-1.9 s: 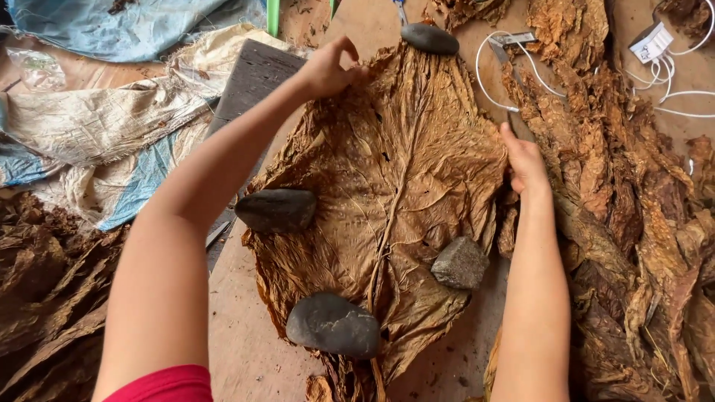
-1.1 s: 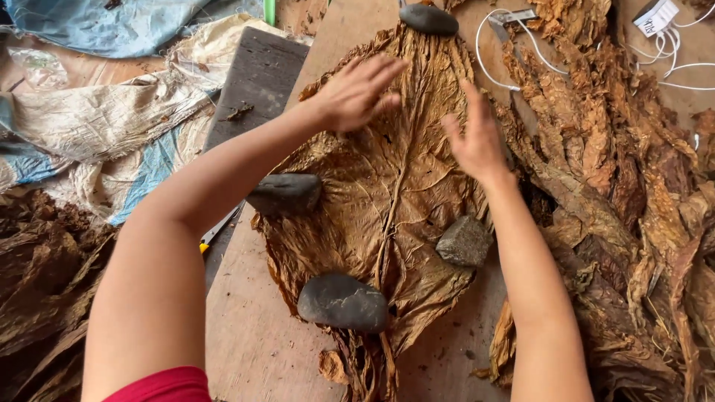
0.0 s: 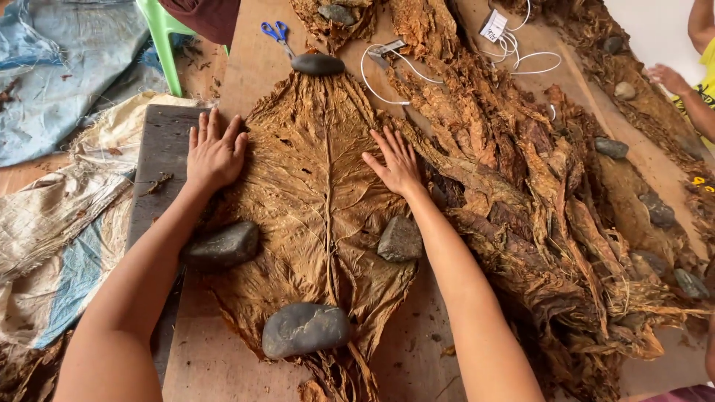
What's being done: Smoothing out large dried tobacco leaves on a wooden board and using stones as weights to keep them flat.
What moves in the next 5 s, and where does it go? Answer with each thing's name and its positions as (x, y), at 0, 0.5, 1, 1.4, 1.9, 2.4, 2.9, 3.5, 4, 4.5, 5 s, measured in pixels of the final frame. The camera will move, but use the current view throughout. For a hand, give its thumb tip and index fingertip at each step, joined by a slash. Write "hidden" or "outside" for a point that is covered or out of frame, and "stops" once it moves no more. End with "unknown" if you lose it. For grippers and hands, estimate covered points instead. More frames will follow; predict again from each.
elongated dark stone: (221, 246) (221, 246) (221, 246) (221, 246) (221, 246) (221, 246) (226, 238) (242, 135) (250, 137) stops
rough angular gray stone: (400, 239) (400, 239) (400, 239) (400, 239) (400, 239) (400, 239) (400, 239) (400, 239) (400, 239) (400, 239) (422, 212)
broad golden tobacco leaf: (318, 207) (323, 207) (323, 208) (323, 204) (323, 207) (285, 215) (283, 205) (272, 197) (331, 190) (331, 182) (346, 185)
left hand: (246, 131)/(235, 116) (227, 135)/(225, 122) (233, 125)/(222, 132) (234, 135)/(222, 136) (229, 125)/(217, 126) (237, 119)/(232, 116) (240, 129)/(253, 122) (219, 117)/(211, 99) (201, 104)/(205, 103) (378, 195)/(382, 169) (408, 235)/(417, 193)
right hand: (360, 153)/(370, 129) (359, 152)/(369, 128) (362, 148)/(370, 128) (360, 148)/(369, 127) (365, 147)/(370, 130) (281, 190)/(280, 177) (229, 254)/(211, 220) (243, 146)/(239, 118) (435, 159)/(434, 154) (425, 165)/(427, 164) (419, 175)/(428, 167)

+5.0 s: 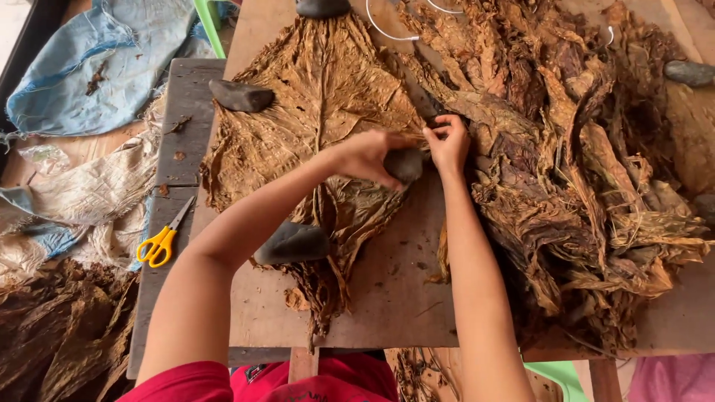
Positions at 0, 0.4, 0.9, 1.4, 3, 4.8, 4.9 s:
rough angular gray stone: (404, 164) (412, 140) (405, 139) (405, 139) (420, 130) (380, 143) (380, 143)
broad golden tobacco leaf: (316, 136) (319, 148) (309, 143) (285, 137) (296, 136) (94, 213) (94, 213)
left hand: (399, 190)/(414, 147) (414, 166)/(417, 118) (374, 140)/(366, 107) (380, 139)/(374, 101) (422, 154)/(421, 123) (359, 147)/(337, 89) (349, 139)/(331, 90)
right hand: (426, 131)/(436, 122) (429, 111)/(430, 105) (401, 84)/(403, 81) (432, 85)/(437, 75) (432, 112)/(441, 118) outside outside

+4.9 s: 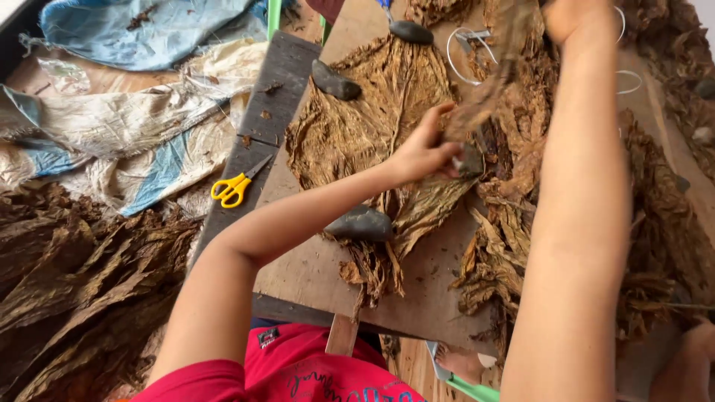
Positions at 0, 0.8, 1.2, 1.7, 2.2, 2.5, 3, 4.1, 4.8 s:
large smooth gray stone: (360, 223) (360, 223) (360, 223) (360, 223) (360, 223) (360, 223) (360, 223) (401, 210) (382, 231)
wrinkled olive-brown tobacco leaf: (503, 67) (406, 123) (409, 127) (404, 133) (401, 138) (387, 141) (384, 134) (396, 151) (396, 134)
left hand: (459, 143)/(450, 101) (398, 156)/(393, 156) (379, 165)/(382, 135) (368, 165)/(373, 153) (384, 174)/(377, 144) (377, 176)/(357, 129) (382, 186)/(357, 128) (387, 244)/(356, 193) (373, 183)/(356, 165)
right hand: (549, 9)/outside (419, 149)/(428, 145) (393, 163)/(401, 158) (425, 167)/(418, 150) (433, 177)/(431, 167) (419, 224)/(423, 214) (389, 235)/(396, 212) (398, 225)/(399, 198) (377, 194)/(374, 192)

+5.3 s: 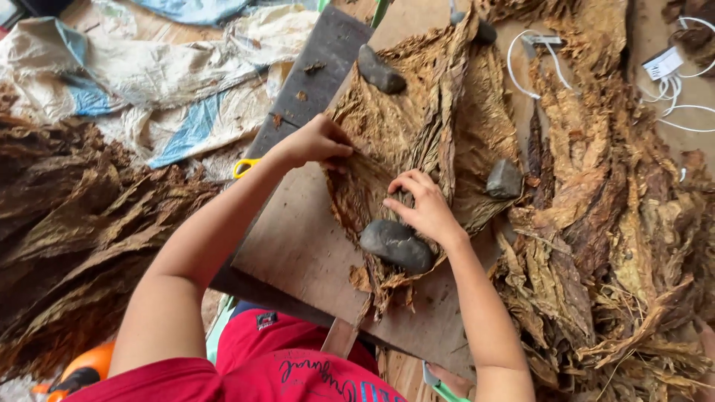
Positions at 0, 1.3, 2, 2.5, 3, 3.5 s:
elongated dark stone: (381, 71) (381, 71) (381, 71) (381, 71) (396, 19) (364, 88)
wrinkled olive-brown tobacco leaf: (425, 140) (411, 161) (399, 149) (406, 167) (403, 166) (409, 155)
left hand: (351, 156)/(351, 155) (413, 93)/(430, 95) (354, 105)/(385, 69) (396, 124)/(408, 111) (377, 121)/(392, 111) (351, 111)/(362, 68)
right hand: (386, 204)/(391, 195) (437, 96)/(453, 68) (415, 88)/(446, 62) (414, 65)/(427, 52) (380, 33)/(404, 18) (365, 96)/(374, 73)

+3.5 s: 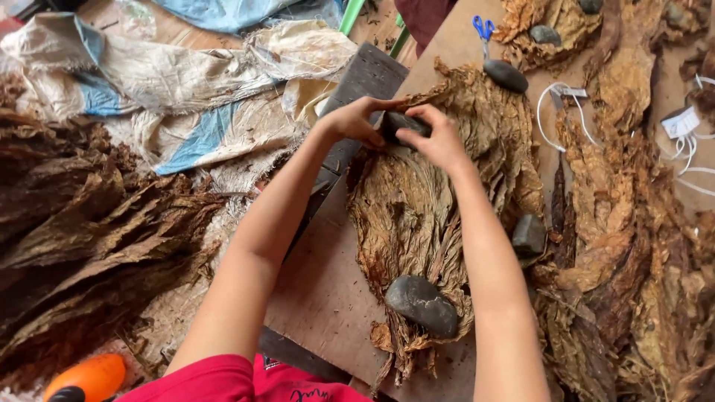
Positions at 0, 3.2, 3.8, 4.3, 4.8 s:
elongated dark stone: (403, 126) (420, 126) stops
rough angular gray stone: (528, 236) (528, 236) (522, 246) (585, 210) (527, 146)
wrinkled olive-brown tobacco leaf: (436, 195) (427, 194) (439, 173) (431, 177) (431, 182)
left hand: (384, 144)/(400, 102) (518, 113)/(525, 115) (492, 252)/(509, 238) (564, 218)/(570, 199) (522, 158)/(520, 134)
right hand: (401, 132)/(413, 110) (527, 141)/(529, 142) (536, 159)/(545, 160) (517, 171)/(532, 152) (521, 196)/(542, 172)

